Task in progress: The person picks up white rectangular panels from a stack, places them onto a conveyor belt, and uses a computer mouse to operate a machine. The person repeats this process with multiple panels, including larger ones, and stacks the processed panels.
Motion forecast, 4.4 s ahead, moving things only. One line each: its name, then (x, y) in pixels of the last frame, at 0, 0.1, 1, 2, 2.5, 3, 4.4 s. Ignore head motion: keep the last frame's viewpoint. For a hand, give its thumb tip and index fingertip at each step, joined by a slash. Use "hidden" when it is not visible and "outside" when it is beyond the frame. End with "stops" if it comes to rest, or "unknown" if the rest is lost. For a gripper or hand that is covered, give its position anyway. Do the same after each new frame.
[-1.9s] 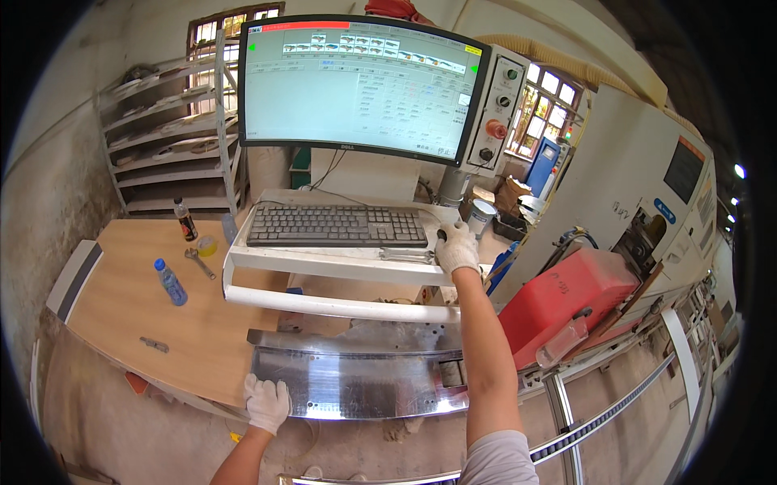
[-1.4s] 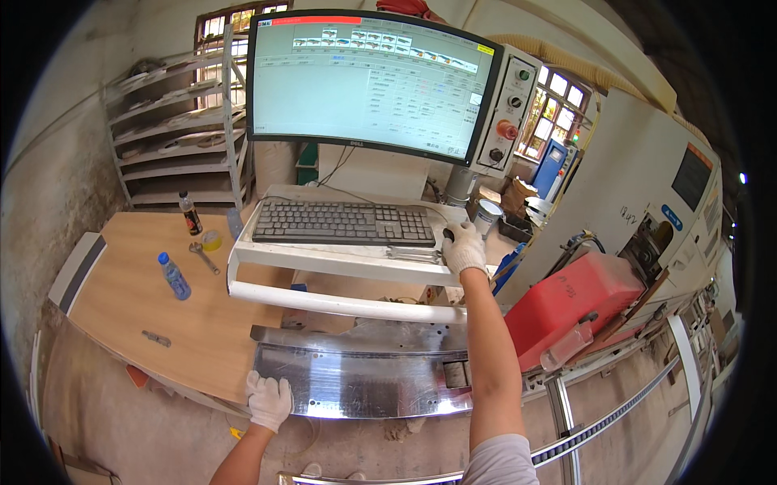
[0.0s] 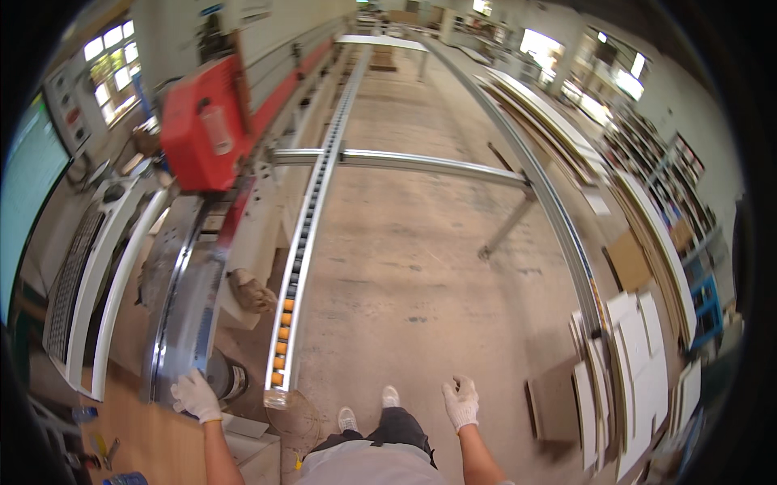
white rectangular panel with label: (649, 325) (649, 325) (649, 325) (651, 361) (649, 379) (643, 412) (400, 369)
left hand: (191, 369)/(194, 381) (204, 360)/(208, 374) (582, 415)/(575, 413) (637, 369)/(633, 364) (637, 381)/(631, 378) (628, 416)/(617, 420) (334, 460)/(331, 462)
right hand: (445, 386)/(455, 378) (458, 410)/(465, 404) (579, 474)/(581, 475) (642, 395)/(645, 403) (637, 414)/(641, 420) (628, 444)/(626, 440) (501, 322)/(494, 316)

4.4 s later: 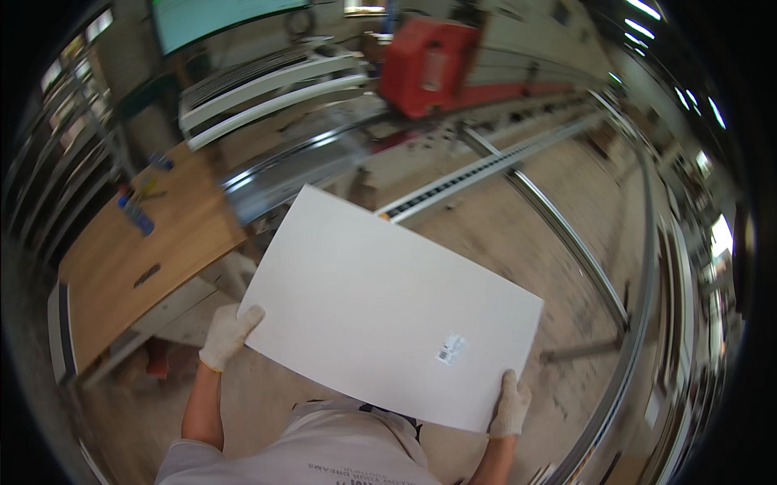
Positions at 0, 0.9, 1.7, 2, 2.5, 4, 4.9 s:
white rectangular panel with label: (388, 309) (317, 128) (376, 128) (379, 127) (374, 128) (376, 125) (357, 166)
left hand: (260, 310)/(257, 319) (259, 210)/(266, 225) (292, 194)/(294, 214) (296, 191)/(295, 213) (291, 194)/(291, 213) (292, 192)/(293, 211) (290, 200)/(289, 214)
right hand: (505, 376)/(505, 369) (395, 156)/(421, 153) (422, 148)/(434, 150) (425, 148)/(436, 150) (428, 155)/(434, 153) (430, 154)/(436, 153) (430, 170)/(434, 172)

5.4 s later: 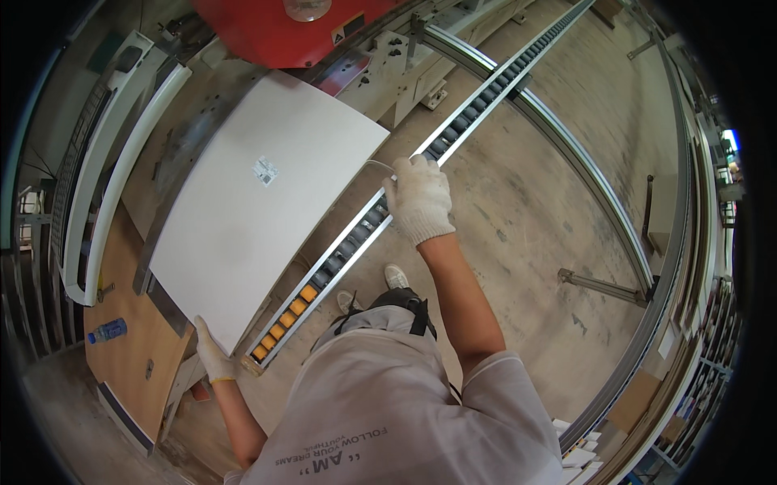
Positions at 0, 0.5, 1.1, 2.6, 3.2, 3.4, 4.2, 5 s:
white rectangular panel with label: (255, 196) (255, 199) (259, 201) (258, 183) (258, 202) (256, 203) (241, 208) (267, 200)
thin white edge banding strip: (380, 164) (390, 158) (368, 149) hidden (364, 151) (365, 163) (350, 169) (356, 215)
left hand: (198, 315)/(210, 309) (199, 319)/(211, 312) (194, 314)/(206, 309) (193, 310)/(205, 311) (191, 317)/(205, 313) (191, 319)/(204, 314) (236, 152)/(227, 146) (243, 138)/(235, 141)
right hand: (390, 181)/(403, 168) (398, 181)/(414, 150) (336, 214)/(349, 187) (353, 143)/(376, 125) (373, 164)/(377, 132) (368, 174)/(380, 158) (355, 169)/(368, 165) (375, 242)/(380, 242)

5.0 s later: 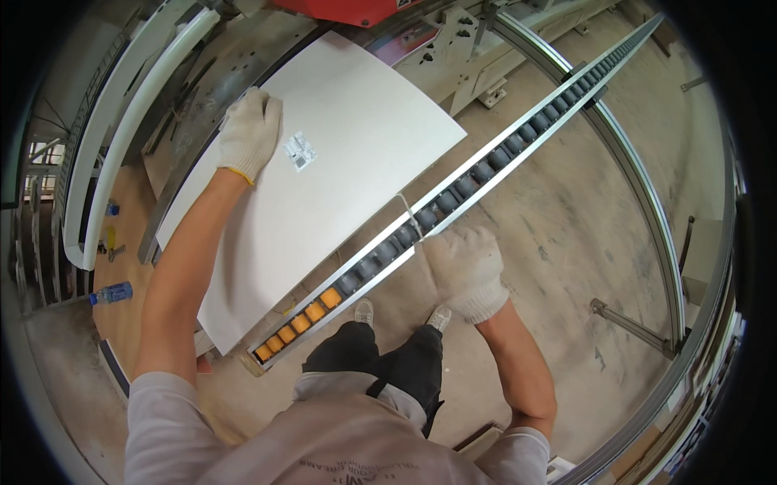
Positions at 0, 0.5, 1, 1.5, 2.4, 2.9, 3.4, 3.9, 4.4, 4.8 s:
white rectangular panel with label: (297, 182) (297, 188) (254, 215) (166, 374) (147, 411) (130, 392) (146, 387) (151, 390) (190, 373) (230, 367)
thin white edge banding strip: (412, 216) hidden hidden hidden hidden (154, 413) (168, 407) (182, 433) (197, 415) (238, 395)
left hand: (275, 101)/(265, 105) (279, 105)/(270, 106) (193, 319)/(188, 325) (160, 416)/(172, 405) (150, 433)/(156, 431) (142, 393)/(133, 384) (148, 376)/(143, 369) (150, 381)/(147, 374) (204, 367)/(199, 361) (243, 361)/(237, 356)
right hand: (433, 254)/(439, 256) (423, 218)/(424, 212) (417, 228)/(423, 232) (293, 430)/(311, 437) (176, 438)/(179, 438) (164, 410)/(169, 411) (176, 417)/(177, 417) (189, 456)/(192, 460) (210, 412)/(218, 405) (239, 387)/(242, 386)

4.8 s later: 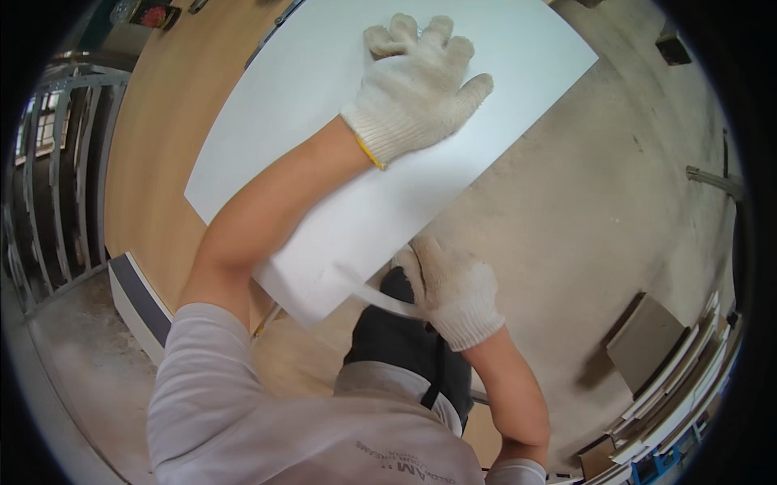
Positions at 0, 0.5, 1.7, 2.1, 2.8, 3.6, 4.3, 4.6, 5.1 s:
white rectangular panel with label: (376, 139) (409, 150) (408, 108) (387, 109) (343, 112) (374, 174) (634, 27) (616, 28) outside
thin white edge banding strip: (382, 299) (377, 345) (541, 332) hidden hidden hidden hidden hidden hidden
left hand: (478, 79)/(449, 56) (518, 48)/(501, 30) (392, 199)/(380, 195) (341, 246)/(330, 255) (284, 254)/(292, 238) (387, 281)/(370, 265) unknown
right hand: (401, 258)/(413, 252) (421, 380)/(430, 381) (535, 337)/(529, 339) (630, 280)/(629, 275) unknown

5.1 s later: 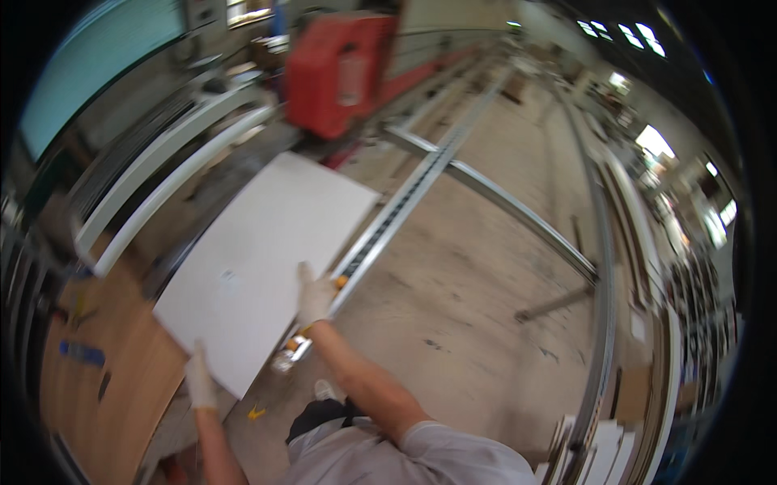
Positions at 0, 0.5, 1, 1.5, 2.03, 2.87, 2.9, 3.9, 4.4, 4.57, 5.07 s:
white rectangular panel with label: (261, 267) (270, 271) (283, 271) (286, 264) (289, 261) (300, 246) (302, 248) (304, 234) (300, 243) (299, 242) (334, 186)
left hand: (198, 342)/(213, 346) (224, 352)/(226, 359) (234, 358)/(249, 366) (243, 335)/(256, 341) (245, 352)/(251, 351) (259, 322)/(273, 337) (258, 320)/(273, 335) (271, 291)/(284, 313) (263, 320)/(276, 315) (265, 310)/(281, 304) (309, 225)/(322, 244)
right hand: (300, 266)/(318, 271) (322, 268)/(329, 270) (346, 267)/(347, 271) (331, 276)/(343, 274) (327, 295)/(343, 287) (340, 265)/(351, 259) (339, 268)/(351, 263) (323, 276)/(339, 270) (320, 301)/(337, 288) (324, 293)/(339, 281) (361, 215)/(368, 217)

